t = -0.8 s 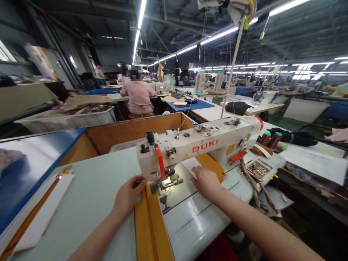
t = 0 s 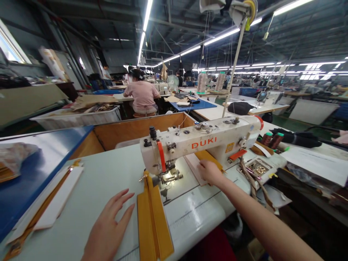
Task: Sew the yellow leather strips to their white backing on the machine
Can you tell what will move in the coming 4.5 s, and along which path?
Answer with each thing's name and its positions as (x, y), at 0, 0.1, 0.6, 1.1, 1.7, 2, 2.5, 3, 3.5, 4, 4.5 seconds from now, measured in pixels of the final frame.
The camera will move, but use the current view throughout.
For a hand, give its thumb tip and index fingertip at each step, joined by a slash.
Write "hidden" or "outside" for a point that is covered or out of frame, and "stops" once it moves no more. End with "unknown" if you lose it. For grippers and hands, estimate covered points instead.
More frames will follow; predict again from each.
yellow leather zipper panel: (153, 220) (153, 220) (148, 211) (162, 235) (150, 238) (150, 237) (149, 237) (149, 236) (149, 242) (150, 251) (149, 255)
white-backed leather strip: (196, 167) (197, 169) (161, 255) (149, 237) (158, 228) (160, 223) (163, 217) (163, 215) (162, 218) (162, 225) (161, 228)
left hand: (131, 204)/(133, 196) (132, 211)/(135, 200) (152, 231)/(161, 213) (146, 221)/(157, 206) (150, 219)/(160, 202) (152, 217)/(161, 200) (150, 217)/(162, 197) (151, 215)/(162, 197) (149, 216)/(161, 198) (152, 214)/(161, 199) (152, 217)/(163, 200)
right hand: (195, 167)/(198, 167) (199, 170)/(201, 178) outside (156, 228)/(150, 208) (160, 235)/(152, 218) (161, 241)/(154, 223) (163, 248)/(155, 227) (162, 247)/(155, 227) (170, 257)/(162, 235) (166, 232)/(165, 230) (161, 219)/(165, 222)

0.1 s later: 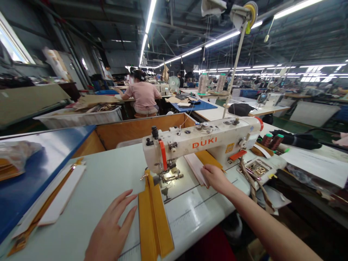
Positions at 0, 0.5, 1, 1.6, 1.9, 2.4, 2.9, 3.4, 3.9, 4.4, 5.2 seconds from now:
yellow leather zipper panel: (154, 218) (149, 208) (162, 233) (150, 235) (150, 235) (150, 234) (150, 234) (150, 239) (150, 248) (150, 251) (158, 234)
white-backed leather strip: (197, 168) (162, 249) (150, 233) (159, 225) (161, 220) (164, 214) (164, 212) (163, 215) (163, 222) (162, 224) (167, 208)
left hand: (133, 208)/(136, 197) (153, 228)/(161, 211) (147, 218)/(157, 204) (151, 217)/(160, 200) (152, 215)/(162, 198) (150, 215)/(162, 195) (152, 213)/(162, 195) (150, 214)/(162, 196) (152, 211)/(162, 197) (152, 214)/(163, 198) (158, 204)/(168, 190)
right hand: (199, 169)/(201, 177) outside (156, 226)/(151, 206) (160, 232)/(153, 215) (162, 237)/(154, 221) (163, 244)/(156, 224) (162, 244)/(155, 224) (170, 253)/(162, 232) (166, 229)/(165, 228) (162, 217)/(165, 220) (167, 207)/(171, 211)

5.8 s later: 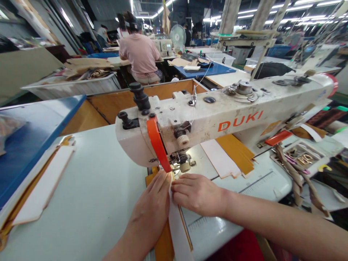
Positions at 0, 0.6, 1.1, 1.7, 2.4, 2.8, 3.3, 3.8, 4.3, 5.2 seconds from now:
yellow leather zipper panel: (164, 233) (166, 239) (160, 207) (161, 208) (161, 210) (160, 211) (158, 209) (157, 196) (154, 176) (138, 173)
white-backed leather strip: (176, 220) (179, 222) (176, 209) (176, 210) (176, 210) (175, 210) (174, 207) (172, 198) (168, 180) (155, 178)
left hand: (166, 190)/(175, 177) (168, 200)/(174, 182) outside/(188, 256) outside/(190, 255) outside/(191, 258) outside/(188, 258) unknown
right hand: (174, 199)/(178, 200) (178, 205)/(176, 201) (200, 249)/(193, 244) (203, 258)/(196, 250) (204, 260)/(192, 251) (200, 259)/(195, 255) outside/(197, 257) (191, 238)/(194, 238) (178, 193)/(183, 196) (178, 184)/(181, 187)

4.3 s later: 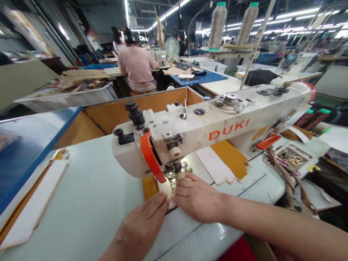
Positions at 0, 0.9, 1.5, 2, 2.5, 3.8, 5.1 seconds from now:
yellow leather zipper panel: (151, 187) (135, 185) outside (140, 252) (143, 237) (156, 241) (160, 251)
white-backed leather strip: (165, 190) (152, 189) (128, 232) (121, 260) (126, 250) (137, 252) outside
white-backed leather strip: (214, 165) (214, 165) (214, 165) (214, 165) (214, 165) outside outside
left hand: (159, 212)/(171, 203) (144, 222)/(160, 206) (142, 247)/(148, 230) (133, 197)/(129, 190) (139, 217)/(142, 194) (150, 227)/(154, 202) (140, 225)/(153, 206)
right hand: (175, 203)/(180, 206) (176, 194)/(178, 197) (195, 244)/(185, 246) outside outside/(148, 239) (227, 245)/(237, 244) outside/(160, 248)

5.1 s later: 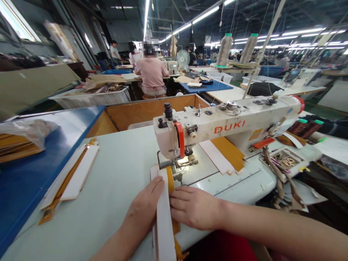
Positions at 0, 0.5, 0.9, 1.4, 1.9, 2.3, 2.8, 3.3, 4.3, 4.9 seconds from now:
yellow leather zipper panel: (172, 214) (179, 220) (168, 214) (168, 209) (167, 205) (167, 204) (167, 208) (167, 222) (173, 218) (177, 206)
white-backed leather strip: (154, 217) (159, 219) (160, 215) (160, 207) (161, 205) (160, 205) (160, 208) (161, 227) (167, 222) (171, 211)
white-backed leather strip: (165, 215) (173, 217) (175, 212) (174, 207) (174, 204) (175, 204) (175, 206) (176, 219) (181, 212) (185, 202)
left hand: (157, 195)/(166, 184) (165, 201)/(174, 186) (165, 198)/(174, 184) (166, 198)/(174, 182) (166, 198)/(174, 182) (166, 198)/(175, 181) (165, 197)/(175, 183) (165, 191)/(174, 182) (171, 190)/(178, 179) (173, 179)/(180, 171)
right hand: (173, 218)/(171, 213) (177, 228)/(170, 210) (179, 231)/(173, 213) (178, 232)/(172, 215) (176, 229)/(171, 216) (175, 228)/(171, 214) (176, 229)/(172, 213) (178, 205)/(177, 201) (178, 195)/(182, 198) (180, 184)/(183, 187)

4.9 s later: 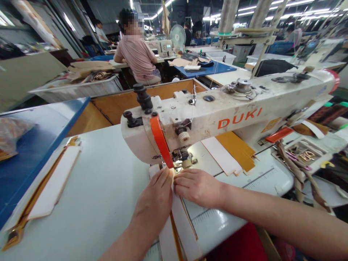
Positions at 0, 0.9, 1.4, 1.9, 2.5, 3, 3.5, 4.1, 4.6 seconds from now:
yellow leather zipper panel: (172, 220) (171, 207) (172, 213) (173, 214) (173, 213) (173, 213) (172, 212) (170, 208) (167, 196)
white-backed leather strip: (165, 226) (161, 200) (162, 206) (163, 208) (163, 208) (163, 209) (162, 210) (162, 207) (159, 195)
white-backed leather strip: (181, 217) (180, 205) (181, 208) (181, 208) (181, 207) (181, 207) (180, 207) (179, 204) (176, 194)
left hand: (167, 185)/(176, 173) (182, 238)/(187, 216) outside/(194, 249) outside/(197, 249) outside/(196, 252) outside/(196, 252) outside/(194, 253) outside/(192, 249) (175, 244)/(187, 231)
right hand: (175, 191)/(180, 193) (194, 216)/(185, 208) (207, 248)/(198, 241) (208, 249)/(197, 241) (208, 249)/(198, 241) (209, 248)/(199, 242) (204, 250)/(197, 246) (203, 250)/(203, 250) (193, 226)/(198, 227)

